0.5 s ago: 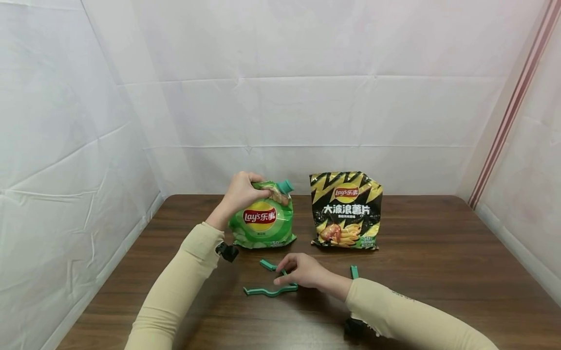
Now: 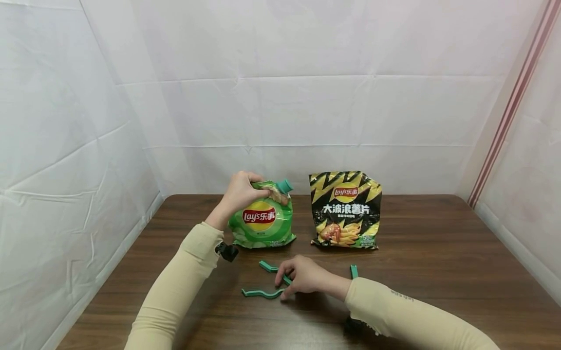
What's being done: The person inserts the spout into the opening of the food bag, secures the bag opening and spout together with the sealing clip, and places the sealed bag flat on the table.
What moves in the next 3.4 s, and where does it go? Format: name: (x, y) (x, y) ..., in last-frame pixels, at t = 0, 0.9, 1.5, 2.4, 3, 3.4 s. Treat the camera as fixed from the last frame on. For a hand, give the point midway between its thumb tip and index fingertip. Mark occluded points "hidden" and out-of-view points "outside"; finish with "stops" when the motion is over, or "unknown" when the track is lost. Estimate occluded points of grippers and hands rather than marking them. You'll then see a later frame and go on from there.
teal hinged sealing clip: (273, 283) (266, 277) (271, 267) (285, 239) (298, 223) (297, 211)
right hand: (274, 285) (277, 279) (284, 270) (298, 250) (308, 238) (307, 227)

